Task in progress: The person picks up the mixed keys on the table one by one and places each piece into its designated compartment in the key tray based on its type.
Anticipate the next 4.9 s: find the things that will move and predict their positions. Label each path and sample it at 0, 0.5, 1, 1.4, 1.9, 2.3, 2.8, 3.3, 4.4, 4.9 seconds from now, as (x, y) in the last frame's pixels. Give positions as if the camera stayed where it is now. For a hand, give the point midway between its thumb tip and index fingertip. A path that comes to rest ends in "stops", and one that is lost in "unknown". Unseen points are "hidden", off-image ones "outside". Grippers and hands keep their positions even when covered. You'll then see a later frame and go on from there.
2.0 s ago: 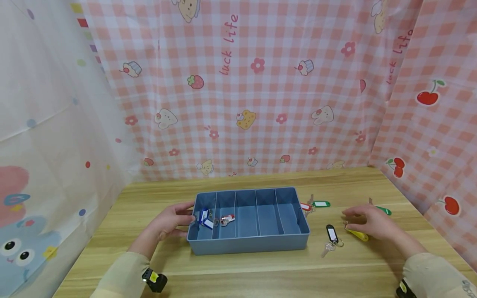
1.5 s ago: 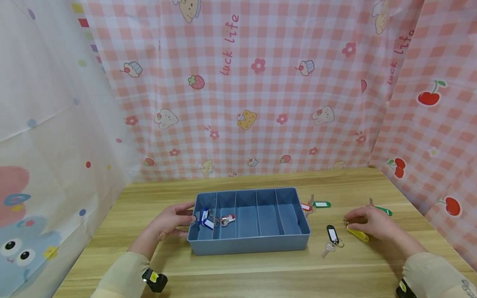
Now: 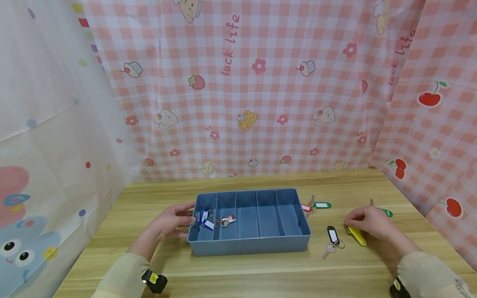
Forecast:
key with yellow tag: (356, 234) (353, 232) (346, 225) (341, 215) (332, 210) (326, 204) (317, 199) (303, 194) (268, 195) (257, 198)
right hand: (339, 220) (339, 216) (337, 209) (334, 203) (327, 196) (322, 192) (314, 185) (300, 181) (264, 182) (253, 184)

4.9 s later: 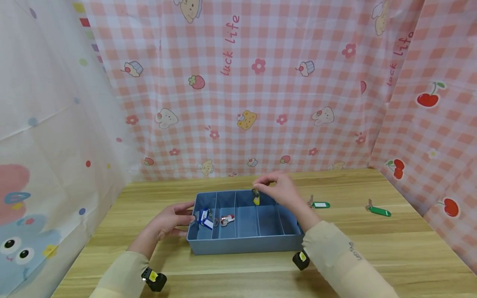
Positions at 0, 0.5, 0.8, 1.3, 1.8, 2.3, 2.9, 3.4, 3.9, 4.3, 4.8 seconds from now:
key with yellow tag: (256, 197) (250, 202) (249, 205) (248, 210) (248, 213) (250, 215) (246, 223) stops
right hand: (252, 184) (246, 189) (244, 193) (242, 197) (242, 201) (245, 202) (243, 195) (246, 194) (260, 196) (271, 197) (290, 194)

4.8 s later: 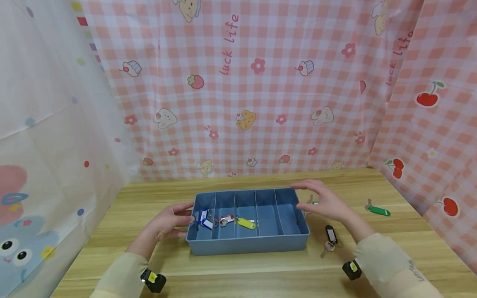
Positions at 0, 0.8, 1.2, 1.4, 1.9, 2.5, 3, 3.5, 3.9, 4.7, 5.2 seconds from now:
right hand: (290, 194) (312, 208) (321, 217) (324, 221) (328, 229) (329, 236) (329, 237) (328, 239) (327, 239) (328, 235) (329, 231)

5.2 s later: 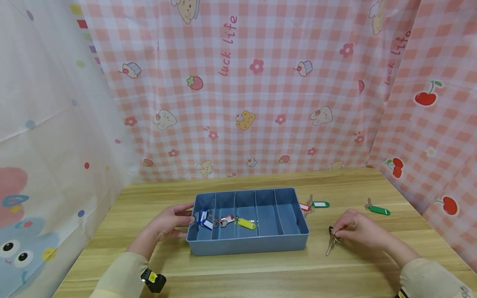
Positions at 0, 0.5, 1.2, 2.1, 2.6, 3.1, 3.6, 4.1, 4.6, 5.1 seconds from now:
key with black tag: (332, 239) (333, 237) (329, 226) (320, 211) (311, 204) (299, 201) (287, 201) (276, 203) (270, 208) (270, 212)
right hand: (329, 231) (329, 226) (326, 214) (317, 200) (308, 194) (296, 190) (284, 189) (272, 192) (265, 197) (265, 202)

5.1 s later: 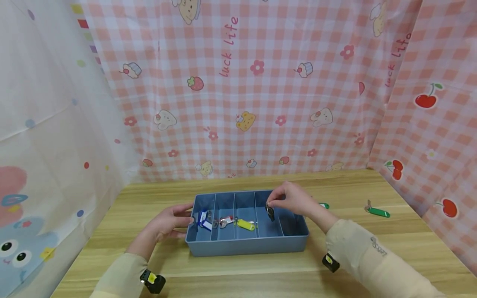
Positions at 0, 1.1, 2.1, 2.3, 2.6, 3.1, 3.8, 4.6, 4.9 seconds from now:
right hand: (265, 203) (263, 196) (272, 197) (277, 198) (286, 198) (302, 200) (322, 201) (342, 198) (348, 198)

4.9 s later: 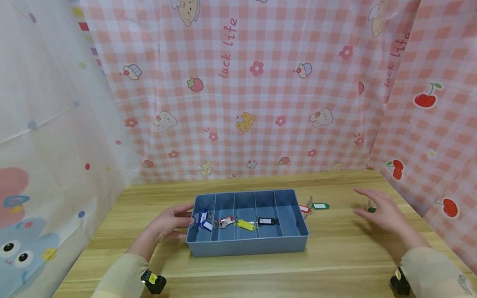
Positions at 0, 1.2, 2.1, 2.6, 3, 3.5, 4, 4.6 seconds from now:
key with green tag: (371, 209) (371, 209) (375, 208) (377, 208) (371, 209) (364, 209) (356, 210) (336, 204)
right hand: (348, 198) (357, 203) (358, 206) (358, 207) (353, 205) (351, 201) (342, 198) (329, 193)

